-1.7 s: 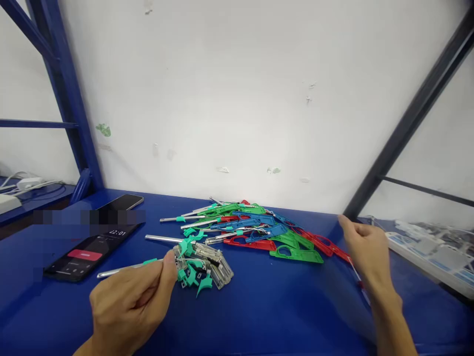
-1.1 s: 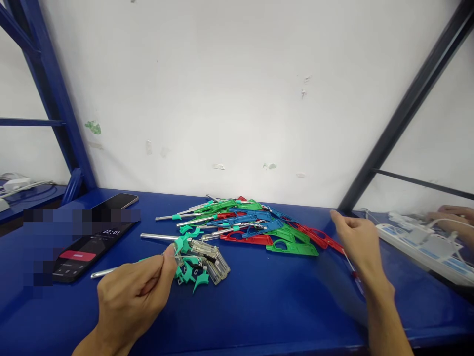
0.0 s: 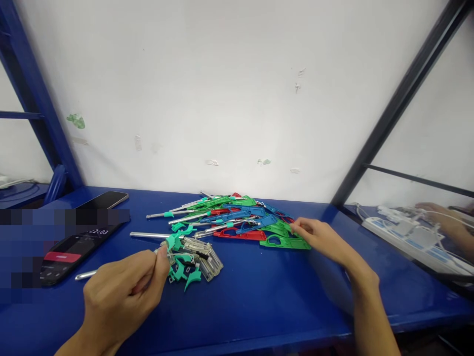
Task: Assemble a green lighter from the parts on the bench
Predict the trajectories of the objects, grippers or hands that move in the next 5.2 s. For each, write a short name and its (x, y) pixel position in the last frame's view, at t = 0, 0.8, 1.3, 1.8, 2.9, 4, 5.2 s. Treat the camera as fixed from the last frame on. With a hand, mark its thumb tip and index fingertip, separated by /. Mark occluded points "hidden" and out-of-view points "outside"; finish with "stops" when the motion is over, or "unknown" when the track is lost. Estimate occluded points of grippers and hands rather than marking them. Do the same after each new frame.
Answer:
green lighter casing half: hidden hidden (280, 232) (282, 233) (295, 224) (287, 244) (270, 284)
left hand: (164, 246)/(135, 297) (165, 239)/(168, 244) (166, 253)/(176, 251) (181, 258)/(190, 256) (183, 263)/(191, 264) (181, 261)/(190, 268) (181, 260)/(190, 268)
right hand: (290, 224)/(296, 236) (287, 247)/(290, 250) (289, 237)/(287, 241) (288, 239)/(287, 234) (304, 214)/(306, 220) (299, 217)/(302, 225) (277, 286)/(272, 268)

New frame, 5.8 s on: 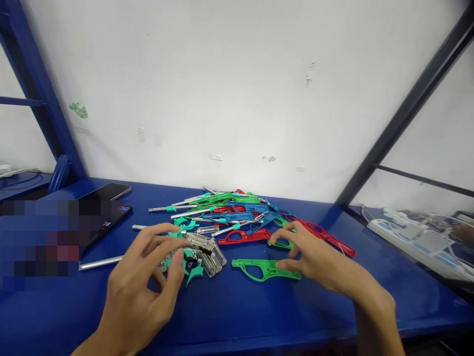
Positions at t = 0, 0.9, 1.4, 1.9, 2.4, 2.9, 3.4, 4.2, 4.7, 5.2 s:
green lighter casing half: (268, 269) (244, 270) (244, 270) (244, 270) (244, 270) (244, 270) (244, 270) (244, 270) (277, 298) (277, 299)
metal nozzle tube with teal collar and white wires: (127, 258) (127, 258) (137, 258) (134, 261) (131, 264) (132, 246) (181, 260) (193, 259) (239, 300) (231, 304)
teal plastic trigger: hidden hidden (141, 267) (137, 281) stops
left hand: (179, 248)/(190, 244) (175, 244)/(183, 246) (129, 246)/(143, 241) unknown
right hand: (279, 263)/(270, 248) (231, 242)/(228, 241) (220, 250)/(211, 243) (225, 242)/(219, 245) (227, 241)/(221, 245) (221, 243)/(216, 238) (212, 259)/(214, 262) (261, 226)/(257, 242) (272, 305)/(263, 290) (273, 308)/(267, 293)

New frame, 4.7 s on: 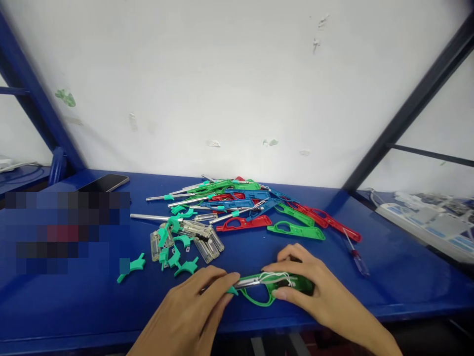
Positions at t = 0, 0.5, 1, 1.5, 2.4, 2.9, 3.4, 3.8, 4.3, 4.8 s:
metal nozzle tube with teal collar and white wires: (232, 287) (225, 291) (220, 291) (216, 289) (216, 290) (215, 290) (215, 293) (213, 297) stops
left hand: (219, 291)/(242, 283) (200, 294)/(231, 287) (194, 297)/(226, 282) (194, 295)/(225, 284) (204, 309)/(240, 278) (206, 297)/(244, 281) (219, 299)/(242, 290) (223, 300)/(240, 294) (223, 296)/(245, 286) (223, 289)/(245, 284)
right hand: (269, 291)/(261, 276) (270, 293)/(264, 279) (271, 292)/(263, 278) (271, 292)/(263, 276) (271, 291)/(260, 273) (272, 294)/(263, 273) (276, 289)/(270, 281) (278, 294)/(285, 289) (277, 286)/(283, 291) (274, 287)/(285, 292)

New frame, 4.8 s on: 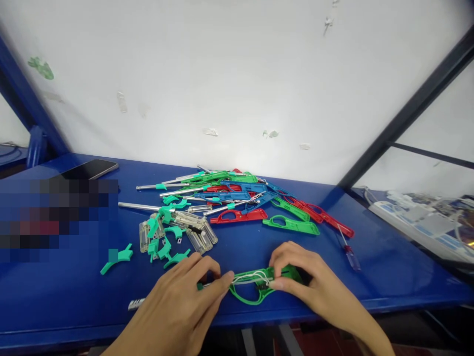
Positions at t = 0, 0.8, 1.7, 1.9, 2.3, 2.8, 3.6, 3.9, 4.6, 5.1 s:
left hand: (215, 281)/(237, 276) (214, 279)/(237, 276) (214, 282)/(237, 278) (215, 281)/(236, 279) (213, 283)/(235, 279) (204, 283)/(236, 276) (196, 289)/(236, 279) (197, 290)/(241, 277) stops
right hand: (267, 279)/(277, 284) (265, 284)/(268, 285) (266, 279)/(267, 285) (267, 276)/(267, 284) (268, 267)/(270, 272) (269, 268)/(269, 273) (275, 268)/(267, 272) (274, 268)/(266, 269) (272, 260)/(268, 262) (269, 260)/(266, 268)

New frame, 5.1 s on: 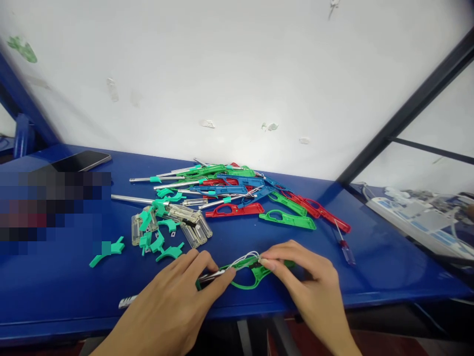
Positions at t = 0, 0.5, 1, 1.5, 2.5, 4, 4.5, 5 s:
metal nozzle tube with teal collar and white wires: (199, 283) (200, 284) (200, 284) (199, 284) (197, 283) (196, 278) (192, 276) (189, 275)
teal plastic trigger: (170, 252) (170, 252) (170, 252) (170, 252) (170, 252) (170, 252) (158, 248) (182, 248)
left hand: (187, 288)/(234, 269) (181, 295)/(238, 277) (182, 296)/(230, 285) (185, 290)/(236, 275) (184, 289)/(236, 273) (190, 283)/(228, 276) (171, 249)/(193, 249) (173, 244)/(179, 244)
right hand: (263, 255)/(260, 264) (262, 254)/(258, 263) (260, 257)/(259, 265) (262, 260)/(260, 268) (260, 268)/(258, 275) (258, 275)/(258, 280) stops

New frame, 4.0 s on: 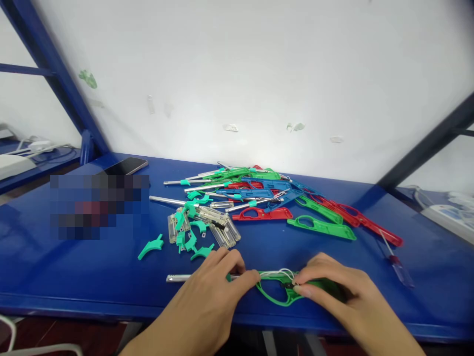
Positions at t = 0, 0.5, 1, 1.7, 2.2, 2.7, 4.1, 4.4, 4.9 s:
green lighter casing half: (292, 287) (289, 286) (288, 286) (295, 285) (298, 284) (302, 285) (306, 290) (303, 286) (300, 282)
metal nozzle tube with teal collar and white wires: (228, 279) (223, 276) (221, 275) (226, 275) (228, 275) (233, 274) (236, 272) (232, 270) (232, 268)
teal plastic trigger: (203, 252) (193, 246) (215, 248) (276, 274) (279, 277) (283, 282) (285, 289) (285, 283) (288, 280)
left hand: (222, 283)/(259, 281) (206, 248)/(225, 250) (209, 244)/(212, 244) (266, 266)/(274, 271) (266, 269)/(275, 276) (268, 267)/(280, 279) (267, 267)/(282, 281) (266, 267)/(284, 278) (272, 270)/(291, 276)
right hand: (293, 283)/(292, 289) (291, 284)/(292, 290) (291, 281)/(291, 288) (297, 276)/(297, 278) (296, 287)/(300, 286) (300, 285)/(307, 291) (303, 287)/(319, 301) (299, 285)/(308, 295) (290, 287)/(284, 273)

